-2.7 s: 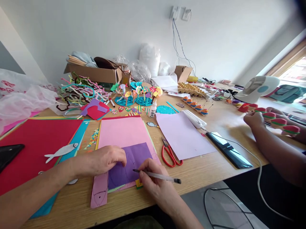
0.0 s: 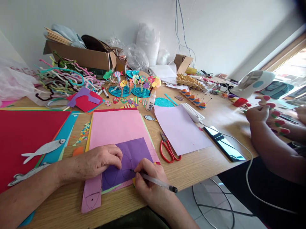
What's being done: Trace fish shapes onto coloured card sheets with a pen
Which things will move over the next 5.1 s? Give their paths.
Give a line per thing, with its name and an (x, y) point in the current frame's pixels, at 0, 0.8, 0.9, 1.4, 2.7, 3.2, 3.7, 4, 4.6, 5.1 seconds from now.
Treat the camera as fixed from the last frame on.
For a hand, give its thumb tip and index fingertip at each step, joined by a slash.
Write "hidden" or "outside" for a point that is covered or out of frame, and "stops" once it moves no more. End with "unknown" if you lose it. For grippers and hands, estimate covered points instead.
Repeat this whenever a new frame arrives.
clear pen with black cap: (154, 181) (150, 182) (148, 182) (151, 182) (155, 182) (152, 184) (147, 186) (150, 187) (157, 185) (157, 186)
right hand: (140, 176)/(136, 177) (135, 176)/(130, 179) (134, 177)/(129, 180) (137, 176)/(132, 178) (139, 177)/(135, 179) (136, 178)/(132, 181) (134, 178)/(127, 181) (136, 178)/(130, 181) (142, 176)/(137, 177) (141, 177)/(136, 178)

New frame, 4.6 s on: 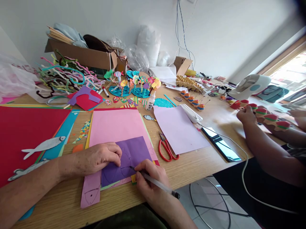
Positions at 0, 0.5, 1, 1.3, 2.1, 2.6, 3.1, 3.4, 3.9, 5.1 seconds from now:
clear pen with black cap: (155, 182) (155, 183) (152, 185) stops
right hand: (140, 174)/(135, 174) (139, 174)/(135, 175) (138, 179)/(132, 181) stops

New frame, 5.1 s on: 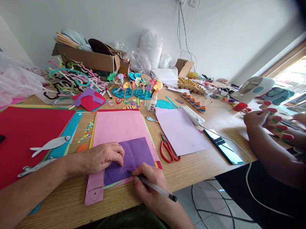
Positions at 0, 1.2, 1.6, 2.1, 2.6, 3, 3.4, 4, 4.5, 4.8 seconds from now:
clear pen with black cap: (152, 185) (132, 186) (131, 186) (131, 188) (139, 187) (140, 188) (134, 192) (130, 192) (138, 189) (139, 190)
left hand: (113, 158)/(121, 170) (98, 163)/(105, 175) (101, 163)/(106, 176) (100, 164)/(105, 177) stops
right hand: (138, 177)/(134, 180) (119, 179)/(112, 182) (117, 179)/(111, 182) (119, 180)/(112, 183) (127, 178)/(121, 181) (128, 179)/(122, 182) (121, 181)/(115, 184) (118, 182)/(111, 184) (126, 179)/(120, 181) (127, 178)/(121, 181)

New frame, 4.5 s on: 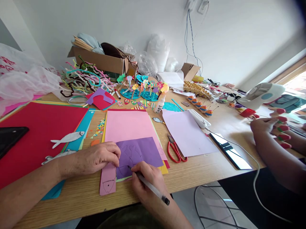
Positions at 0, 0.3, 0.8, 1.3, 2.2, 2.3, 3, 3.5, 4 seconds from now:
clear pen with black cap: (149, 184) (150, 185) (148, 185) (147, 186) (142, 188) (140, 188) (151, 186) (149, 187) (147, 188)
right hand: (137, 174)/(131, 175) (138, 173)/(133, 175) (136, 174)/(130, 175) (135, 174)/(130, 175) (130, 176)/(124, 178) (129, 177)/(123, 179) (137, 175)/(132, 177) (135, 178)/(129, 180) (134, 179)/(129, 181)

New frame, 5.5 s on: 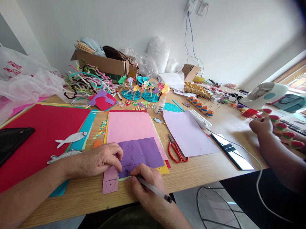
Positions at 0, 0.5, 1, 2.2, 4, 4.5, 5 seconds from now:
clear pen with black cap: (149, 186) (149, 185) (149, 186) (148, 186) hidden hidden (211, 189)
left hand: (112, 162)/(120, 176) (112, 163)/(120, 176) (113, 162)/(120, 175) (112, 163)/(120, 175) (121, 141)/(127, 141) (124, 148)/(131, 143) (125, 140)/(133, 138)

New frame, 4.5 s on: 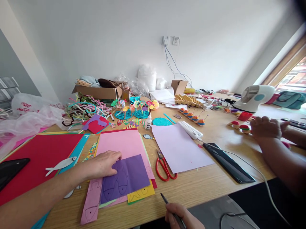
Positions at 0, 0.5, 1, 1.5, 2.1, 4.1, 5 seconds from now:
clear pen with black cap: hidden (194, 209) (201, 163) (200, 165) (218, 168) (151, 158) (154, 154)
pale lavender card sheet: (179, 146) (179, 146) (179, 146) (177, 148) (196, 136) (120, 167) (100, 137)
left hand: (112, 170)/(119, 163) (113, 161)/(122, 158) (148, 145)/(150, 137) (160, 131)/(160, 130) (184, 125)/(201, 116) (95, 171)/(99, 159) (106, 118)/(116, 123)

